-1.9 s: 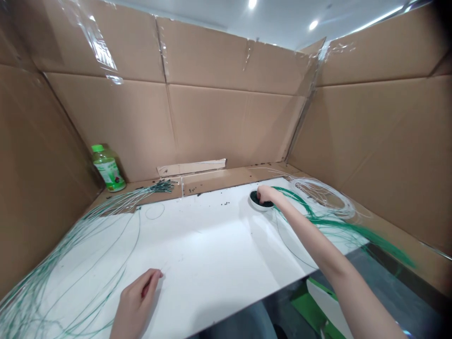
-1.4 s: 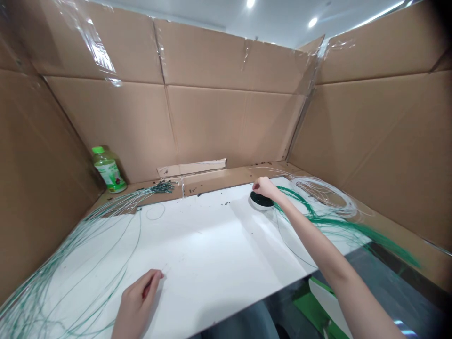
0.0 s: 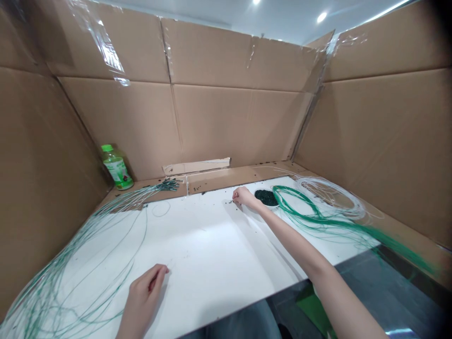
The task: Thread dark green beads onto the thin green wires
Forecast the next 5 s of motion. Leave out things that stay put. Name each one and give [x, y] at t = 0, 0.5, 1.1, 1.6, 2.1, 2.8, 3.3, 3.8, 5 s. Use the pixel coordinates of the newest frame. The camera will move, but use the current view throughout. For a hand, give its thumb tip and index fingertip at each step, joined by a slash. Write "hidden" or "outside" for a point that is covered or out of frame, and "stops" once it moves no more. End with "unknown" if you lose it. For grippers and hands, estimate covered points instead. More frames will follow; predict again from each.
right hand: [230, 199]/[231, 197] [231, 199]/[231, 196] [231, 198]/[232, 196] [256, 194]/[258, 191] [248, 191]/[249, 188] [233, 199]/[234, 196] unknown

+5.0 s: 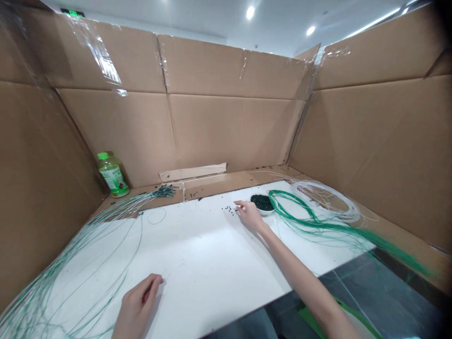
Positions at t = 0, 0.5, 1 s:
thin green wire: hidden [147, 315] outside
left hand: [160, 281]/[160, 287] [217, 262]/[223, 277] [228, 288]/[232, 311]
right hand: [235, 205]/[235, 203] [221, 263]/[215, 259] [228, 288]/[225, 289]

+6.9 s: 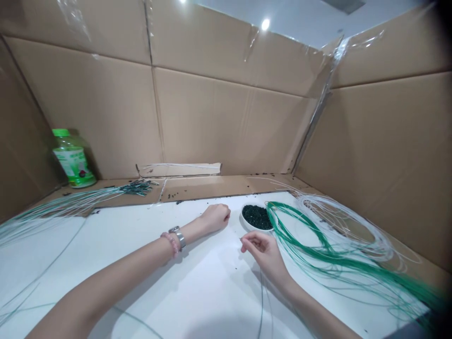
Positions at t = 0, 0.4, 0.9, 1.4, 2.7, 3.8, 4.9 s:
thin green wire: [141, 322] outside outside hidden outside outside outside
dark green bead: [229, 216] [223, 201] hidden hidden [147, 283] [152, 283] [151, 281]
left hand: [231, 220]/[231, 215] [228, 200]/[224, 205] [161, 212]/[158, 219] [129, 215]/[127, 224] [146, 282]/[146, 287] [152, 283]/[149, 289] [151, 285]/[151, 287]
right hand: [241, 237]/[242, 244] [237, 237]/[237, 243] [177, 301]/[170, 315] [194, 259]/[192, 271] [155, 286]/[152, 294] [158, 286]/[151, 296] [149, 277]/[151, 298]

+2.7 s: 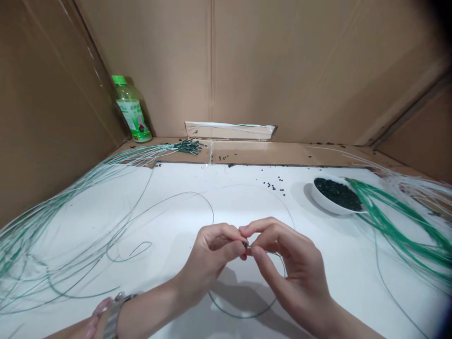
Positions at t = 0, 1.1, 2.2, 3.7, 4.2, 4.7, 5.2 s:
thin green wire: [240, 317] [242, 317] [237, 332] [245, 311] [244, 319] outside [250, 332]
left hand: [246, 243]/[243, 248] [247, 244]/[244, 249] [246, 246]/[246, 248] [242, 241]/[243, 244] [243, 241]/[247, 244] [243, 236]/[243, 248] [255, 223]/[252, 233]
right hand: [252, 248]/[255, 258] [255, 249]/[253, 258] [249, 240]/[252, 260] [256, 245]/[252, 249] [255, 243]/[252, 252] [252, 239]/[252, 247] [259, 230]/[252, 237]

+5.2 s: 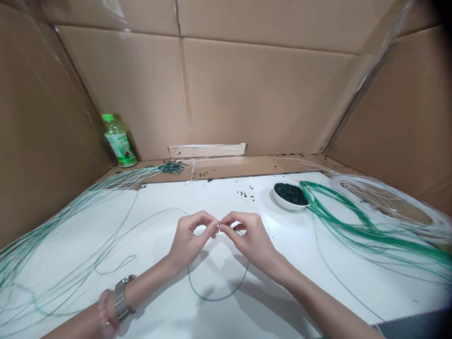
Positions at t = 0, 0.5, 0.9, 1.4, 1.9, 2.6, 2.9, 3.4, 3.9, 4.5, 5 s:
thin green wire: [214, 299] [247, 247] [248, 251] [242, 263] [226, 279] [222, 279] [222, 279] [222, 280] [222, 280] [221, 285] [220, 285]
dark green bead: hidden hidden hidden [234, 192] [220, 226] [219, 231] stops
left hand: [219, 221]/[219, 230] [248, 181]/[245, 183] [245, 187]/[245, 184] [234, 193]/[233, 194] [218, 226]/[215, 223] [219, 230]/[217, 231] [220, 231]/[218, 232] [219, 232]/[219, 231] [222, 232]/[220, 232] [222, 233]/[221, 236] [223, 235]/[220, 238]
right hand: [222, 226]/[217, 233] [270, 184]/[268, 189] [266, 187]/[265, 191] [250, 203]/[251, 207] [230, 230]/[229, 236] [226, 235]/[225, 242] stops

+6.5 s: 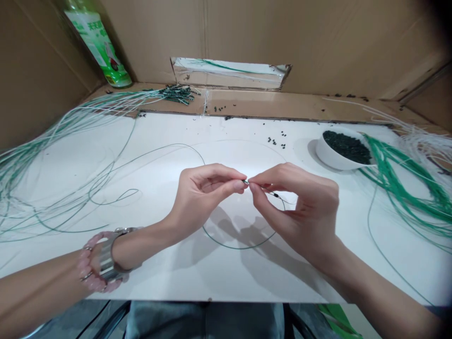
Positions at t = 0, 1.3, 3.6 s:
thin green wire: [239, 248] [239, 263] hidden
left hand: [244, 184]/[246, 181] [244, 180]/[241, 187] [327, 124]/[315, 127]
right hand: [254, 187]/[252, 195] [249, 184]/[244, 191] [293, 143]/[294, 140]

